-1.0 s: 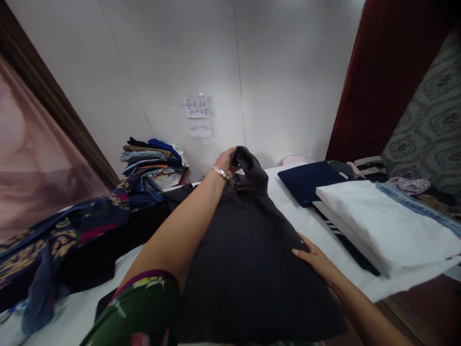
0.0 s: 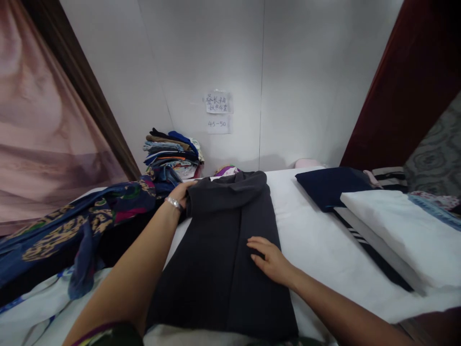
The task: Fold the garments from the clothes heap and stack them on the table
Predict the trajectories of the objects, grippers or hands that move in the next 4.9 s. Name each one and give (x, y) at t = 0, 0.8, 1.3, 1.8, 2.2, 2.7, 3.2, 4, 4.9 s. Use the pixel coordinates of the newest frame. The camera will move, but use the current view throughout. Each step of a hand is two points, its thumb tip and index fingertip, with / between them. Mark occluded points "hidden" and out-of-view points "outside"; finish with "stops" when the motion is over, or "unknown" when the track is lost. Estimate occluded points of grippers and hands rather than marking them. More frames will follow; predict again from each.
dark grey blazer: (227, 240) (231, 242) (231, 240) (231, 240) (233, 240) (232, 237) (233, 226) (232, 227) (231, 238)
left hand: (201, 182)/(202, 184) (232, 227)/(231, 224) (254, 246)/(250, 237) (241, 240)/(233, 235) (240, 255)/(235, 242) (269, 269)/(264, 247) (261, 275)/(263, 248) (262, 274)/(263, 248) (272, 269)/(266, 248)
right hand: (253, 260)/(244, 249) (256, 223)/(254, 221) (258, 226)/(254, 232) (255, 227)/(254, 225) (265, 238)/(265, 228) (277, 194)/(277, 195) (261, 180)/(262, 182) (249, 188)/(250, 183) (249, 229)/(247, 220)

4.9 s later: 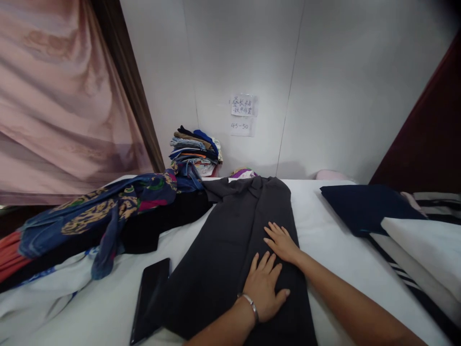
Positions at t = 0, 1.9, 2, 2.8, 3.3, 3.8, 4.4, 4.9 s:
dark grey blazer: (245, 245) (245, 240) (245, 240) (238, 252) (247, 259) (243, 262) (246, 265) (247, 259)
left hand: (291, 292)/(284, 265) (213, 194)/(208, 193) (209, 190)/(205, 190) (250, 231)/(261, 235) (246, 262)/(256, 249) (251, 244)/(247, 246) (214, 245)/(215, 235) (196, 256)/(194, 245)
right hand: (265, 238)/(263, 228) (265, 274)/(262, 252) (265, 274)/(262, 253) (280, 253)/(271, 240) (274, 248)/(273, 243) (253, 281)/(247, 286) (255, 255)/(254, 251) (292, 156)/(293, 157)

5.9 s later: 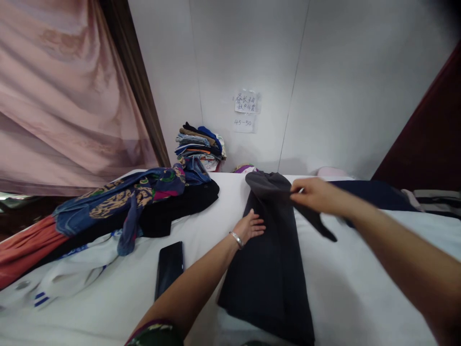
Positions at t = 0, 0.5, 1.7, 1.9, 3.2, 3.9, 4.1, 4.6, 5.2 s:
dark grey blazer: (270, 240) (266, 235) (266, 227) (266, 223) (269, 236) (269, 239) (269, 237) (273, 234) (269, 236)
left hand: (253, 208)/(260, 216) (239, 193)/(250, 199) (262, 186)/(260, 183) (265, 187)/(262, 183) unknown
right hand: (292, 197)/(293, 199) (255, 226)/(251, 226) (272, 184)/(271, 187) (266, 177)/(267, 182) (262, 214)/(263, 208) (263, 225)/(261, 215) (253, 196)/(253, 187) (269, 188)/(272, 185) (261, 200)/(263, 196)

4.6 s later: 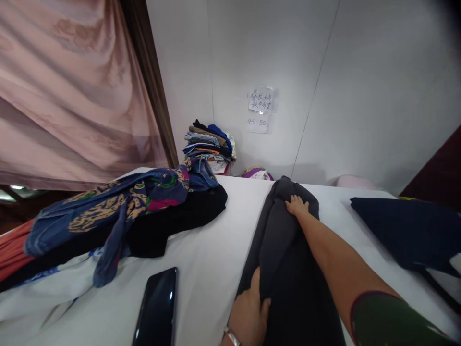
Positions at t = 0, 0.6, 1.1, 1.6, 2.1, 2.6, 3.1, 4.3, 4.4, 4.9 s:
dark grey blazer: (290, 258) (288, 267) (292, 278) (292, 276) (291, 278) (255, 287) (260, 281) (267, 279) (266, 282) (267, 278)
right hand: (286, 199)/(289, 195) (278, 215)/(279, 209) (272, 259)/(272, 241) (324, 321)/(316, 285) (315, 296)/(310, 288) (317, 255)/(306, 258) (322, 218)/(317, 220) (378, 280)/(358, 268) (382, 289)/(362, 276) (363, 238)/(361, 238)

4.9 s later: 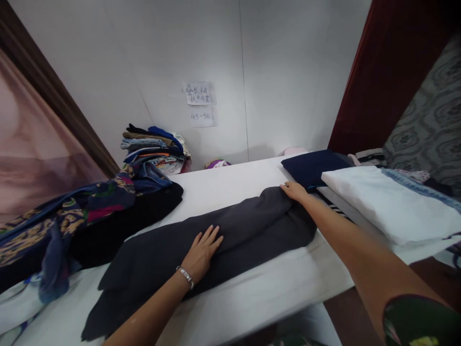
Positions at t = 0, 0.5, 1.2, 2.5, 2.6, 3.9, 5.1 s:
dark grey blazer: (222, 237) (222, 240) (223, 239) (220, 242) (218, 242) (225, 235) (231, 238)
left hand: (200, 255)/(222, 238) (209, 255)/(221, 237) (199, 218)/(196, 221) unknown
right hand: (282, 186)/(284, 187) (291, 193)/(291, 196) (292, 192)/(292, 195) (293, 192)/(292, 195) (293, 192)/(293, 195) (267, 207)/(265, 200) (267, 224)/(265, 215)

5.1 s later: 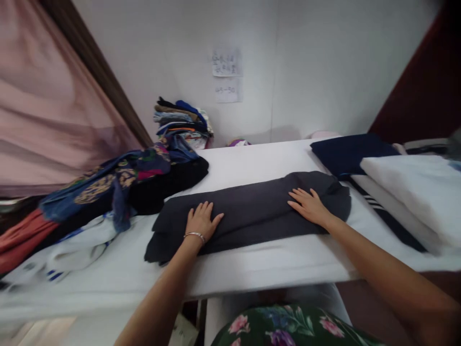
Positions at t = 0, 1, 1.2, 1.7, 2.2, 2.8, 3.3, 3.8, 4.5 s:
dark grey blazer: (252, 210) (262, 208) (264, 208) (262, 209) (254, 210) (260, 211) (264, 211) (251, 213) (238, 213)
left hand: (221, 213)/(212, 203) (185, 253)/(189, 232) (191, 253)/(190, 231) (208, 245)/(205, 226) (193, 239)/(208, 222) (200, 252)/(204, 246) (200, 248)/(202, 250) (197, 242)/(197, 243) (197, 223)/(201, 216)
right hand: (288, 202)/(286, 194) (329, 232)/(319, 213) (329, 222)/(321, 213) (324, 213)/(320, 206) (326, 221)/(315, 207) (314, 236)/(302, 231) (319, 229)/(311, 216) (318, 223)/(307, 212) (320, 186)/(320, 179)

